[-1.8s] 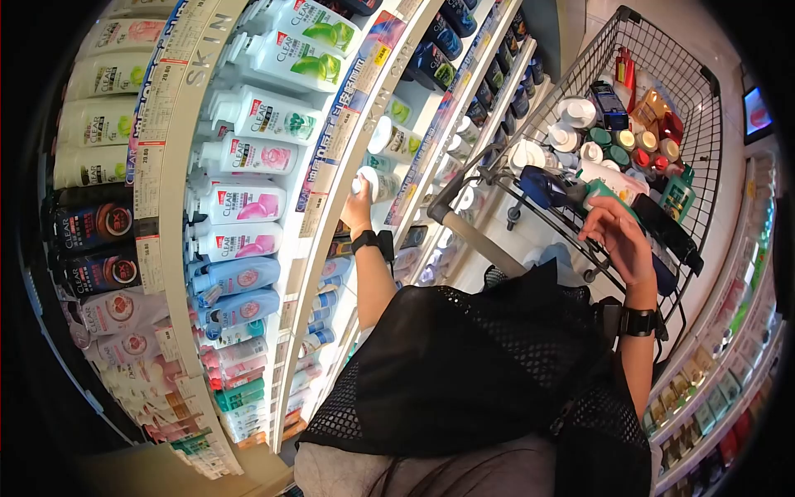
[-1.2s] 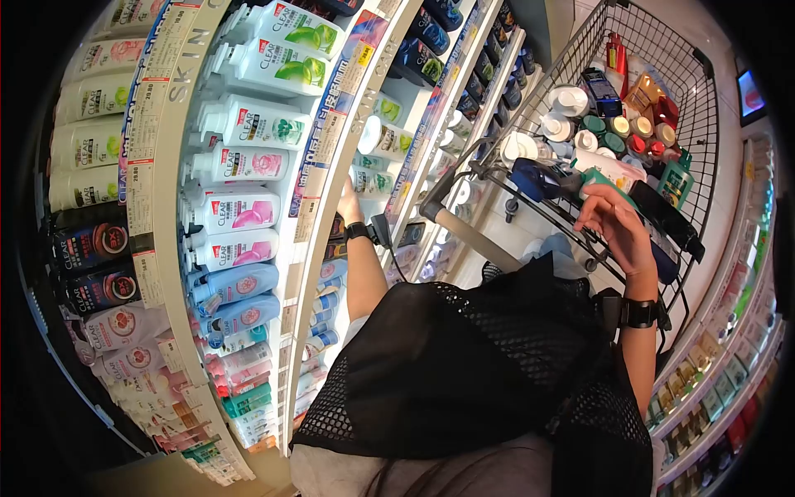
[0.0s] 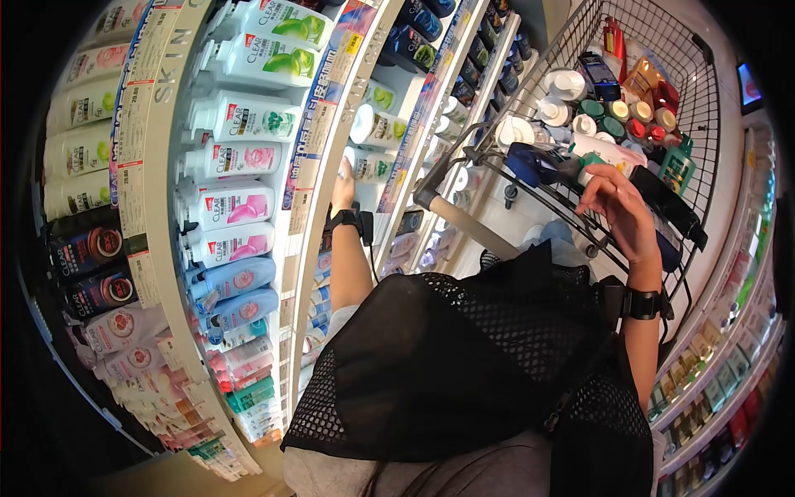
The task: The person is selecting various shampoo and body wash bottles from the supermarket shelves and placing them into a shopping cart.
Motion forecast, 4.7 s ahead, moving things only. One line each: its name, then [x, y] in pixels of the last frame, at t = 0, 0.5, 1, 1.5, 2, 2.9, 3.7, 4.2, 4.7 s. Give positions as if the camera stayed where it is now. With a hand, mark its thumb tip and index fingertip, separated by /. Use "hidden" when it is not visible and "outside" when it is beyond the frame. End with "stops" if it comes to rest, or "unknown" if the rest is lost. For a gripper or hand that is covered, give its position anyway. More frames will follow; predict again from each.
white LUX pump bottle with gold and blue label: [519, 134] [519, 134] [519, 134] [519, 134] [519, 134] [530, 140] [507, 131] [465, 188] [439, 302]
dark blue CLEAR shampoo bottle: [528, 164] [528, 164] [528, 164] [547, 168] [550, 169] [543, 180] stops
wire shopping cart: [602, 143] [602, 143] [602, 143] [602, 143] [602, 143] [602, 143] [607, 134] [589, 150] [588, 227]
left hand: [348, 155]/[339, 164] [368, 171]/[341, 167] [380, 190]/[372, 198] [553, 161]/[544, 128] [561, 169]/[532, 155] [520, 135]/[494, 117] [527, 116]/[515, 102] [462, 184]/[448, 168] [434, 306]/[423, 289]
right hand: [620, 187]/[587, 168] [618, 184]/[585, 168] [646, 164]/[628, 155] [657, 169]/[653, 156] [657, 165]/[650, 151] [650, 165]/[642, 154] [608, 184]/[599, 179] [533, 233]/[526, 222] [515, 297]/[518, 309]

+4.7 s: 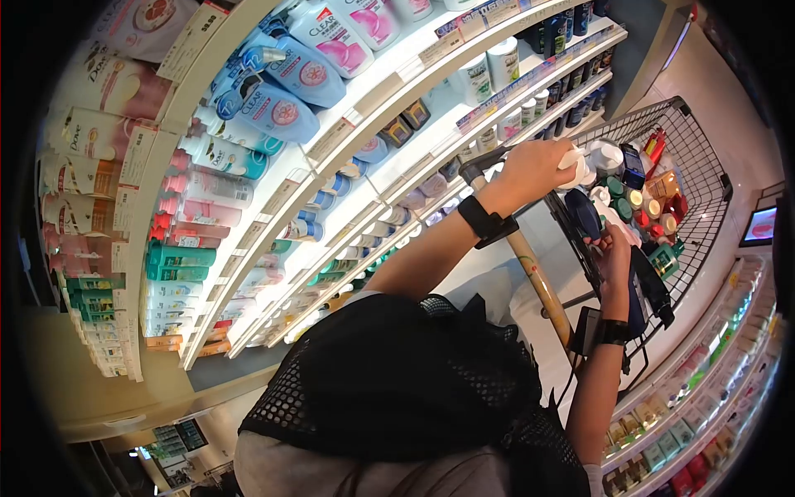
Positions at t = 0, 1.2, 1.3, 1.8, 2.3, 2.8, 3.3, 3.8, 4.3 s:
white LUX pump bottle with gold and blue label: [574, 171] [339, 312] [328, 321] [252, 382] [281, 388] [296, 370] [311, 376] [314, 365] [309, 367]
wire shopping cart: [634, 224] [471, 301] [457, 301] [426, 303] stops
left hand: [576, 167]/[566, 152] [361, 302]/[361, 285] [349, 303]/[349, 287] [276, 365]/[279, 346] [273, 373]/[285, 333] [321, 375]/[335, 336] [320, 368]/[342, 339] [317, 349]/[347, 329] [318, 342]/[351, 331]
right hand: [608, 219]/[605, 232] [389, 342]/[392, 350] [378, 346]/[383, 355] [347, 364]/[373, 353] [317, 372]/[349, 363] [319, 379]/[357, 365] [330, 382]/[380, 364] [345, 387]/[383, 356] [334, 390]/[371, 360]

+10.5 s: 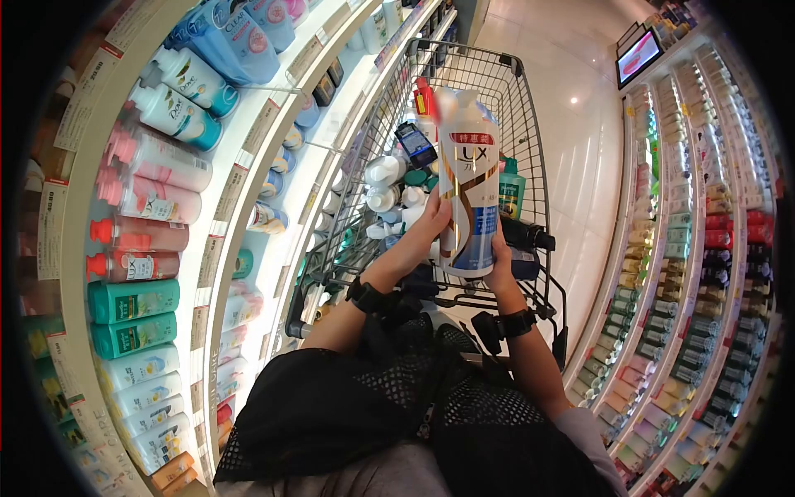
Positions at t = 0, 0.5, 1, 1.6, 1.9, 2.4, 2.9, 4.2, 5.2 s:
white LUX pump bottle with gold and blue label: [468, 190] [474, 182] [469, 188] [473, 187] [465, 185] [452, 188] [454, 193] stops
left hand: [445, 197]/[451, 178] [449, 188]/[456, 167] [427, 196]/[438, 171] [443, 204]/[439, 172] [432, 197]/[444, 183] [446, 210]/[448, 192] [441, 209]/[444, 191] [426, 195]/[451, 195] [421, 191]/[453, 199]
right hand: [497, 231]/[484, 199] [502, 225]/[489, 190] [497, 241]/[481, 195] [508, 222]/[474, 213] [498, 227]/[469, 210] [449, 258]/[489, 188] [451, 268]/[480, 194] [473, 244]/[477, 194] [484, 233]/[475, 200]

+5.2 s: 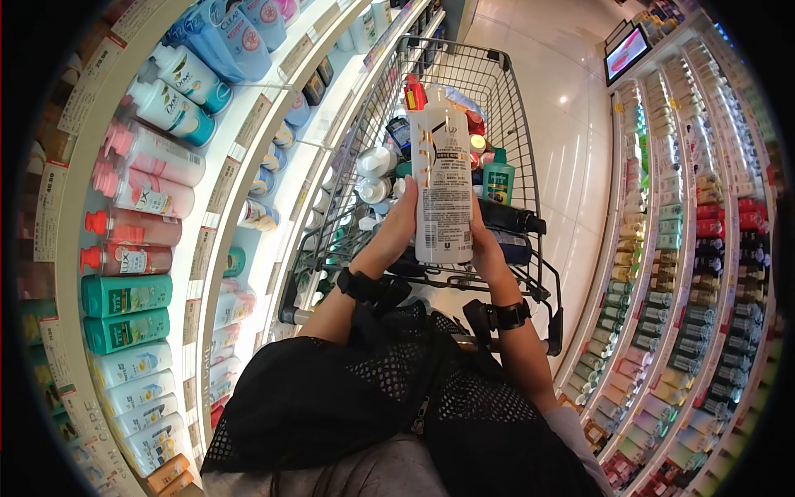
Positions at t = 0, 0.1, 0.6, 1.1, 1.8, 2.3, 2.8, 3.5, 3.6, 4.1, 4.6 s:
white LUX pump bottle with gold and blue label: [443, 180] [442, 178] [436, 178] [432, 183] [453, 175] [448, 177] [463, 188] [425, 209] [430, 207] [439, 220] [463, 199]
left hand: [409, 176]/[441, 185] [408, 174]/[439, 183] [403, 170]/[438, 175] [396, 174]/[438, 180] [435, 164]/[446, 173] [434, 172]/[433, 172] [448, 199]/[436, 142] [416, 182]/[376, 190] [418, 179]/[378, 188] [440, 207]/[423, 183] [449, 169]/[431, 163]
right hand: [473, 216]/[463, 186] [471, 216]/[459, 190] [468, 214]/[464, 174] [452, 241]/[466, 173] [485, 203]/[449, 193] [478, 202]/[447, 195] [446, 243]/[468, 186] [442, 240]/[460, 189] [441, 239]/[463, 186] [428, 253]/[450, 189] [456, 226]/[491, 183]

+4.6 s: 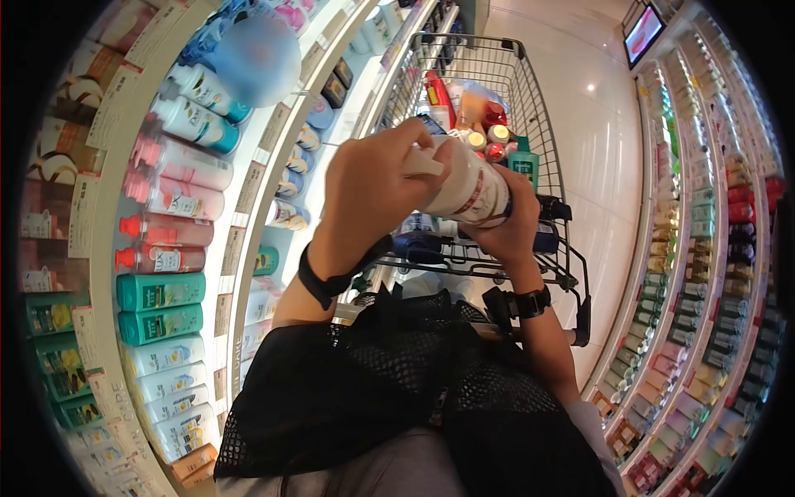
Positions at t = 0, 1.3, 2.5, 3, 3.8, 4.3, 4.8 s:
white LUX pump bottle with gold and blue label: [466, 184] [318, 176] [326, 137] [317, 150] [320, 150] [318, 152] [307, 184]
left hand: [442, 154]/[426, 150] [307, 154]/[300, 164] [332, 130]/[325, 130] [304, 132]/[292, 137] [317, 131]/[289, 136] [314, 135]/[289, 140] [302, 174]/[277, 173]
right hand: [467, 213]/[497, 167] [460, 211]/[469, 191] stops

